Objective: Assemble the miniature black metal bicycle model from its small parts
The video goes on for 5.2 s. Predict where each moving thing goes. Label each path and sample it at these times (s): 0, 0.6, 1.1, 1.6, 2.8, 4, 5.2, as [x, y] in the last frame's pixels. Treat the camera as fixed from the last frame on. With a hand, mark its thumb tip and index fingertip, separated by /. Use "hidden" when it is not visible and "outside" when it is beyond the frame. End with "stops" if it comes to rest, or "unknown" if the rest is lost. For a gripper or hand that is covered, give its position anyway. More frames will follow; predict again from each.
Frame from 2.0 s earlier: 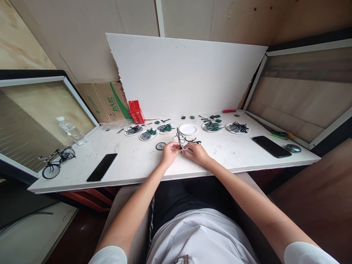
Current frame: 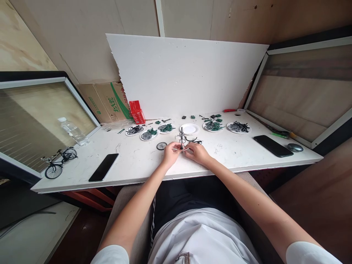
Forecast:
right hand: [186, 152]/[184, 150] [185, 151]/[184, 150] [189, 143]/[188, 145] [187, 145]/[187, 146] [187, 146]/[186, 146] [186, 146]/[185, 146] [186, 146]/[189, 148]

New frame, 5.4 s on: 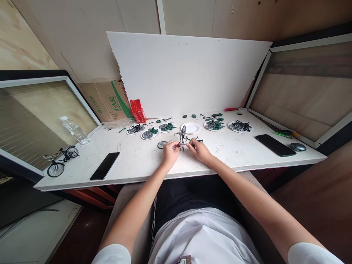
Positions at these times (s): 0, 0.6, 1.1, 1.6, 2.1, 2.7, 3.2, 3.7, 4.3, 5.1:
right hand: [187, 144]/[191, 148] [187, 147]/[188, 147] [187, 146]/[190, 151] [186, 141]/[188, 149] [185, 146]/[186, 149] [184, 143]/[184, 151] [187, 141]/[186, 149] stops

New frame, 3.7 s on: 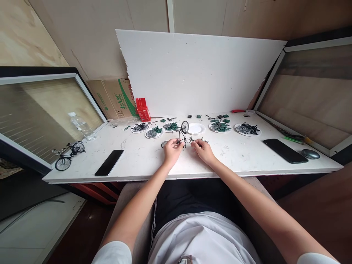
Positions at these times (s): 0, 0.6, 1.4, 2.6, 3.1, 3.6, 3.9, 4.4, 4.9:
left hand: [184, 143]/[181, 141] [190, 146]/[187, 144] unknown

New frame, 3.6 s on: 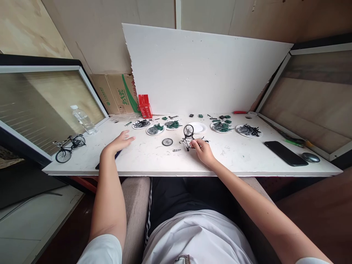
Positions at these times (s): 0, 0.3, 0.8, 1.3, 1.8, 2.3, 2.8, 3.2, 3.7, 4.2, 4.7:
miniature black bicycle frame with one wheel: [188, 139] [189, 138] [186, 137] [186, 134] [184, 134] [179, 136] [176, 134] stops
left hand: [133, 141]/[128, 135] [160, 135]/[160, 131] [190, 149]/[190, 146] [190, 144]/[191, 140] [185, 140]/[186, 140] stops

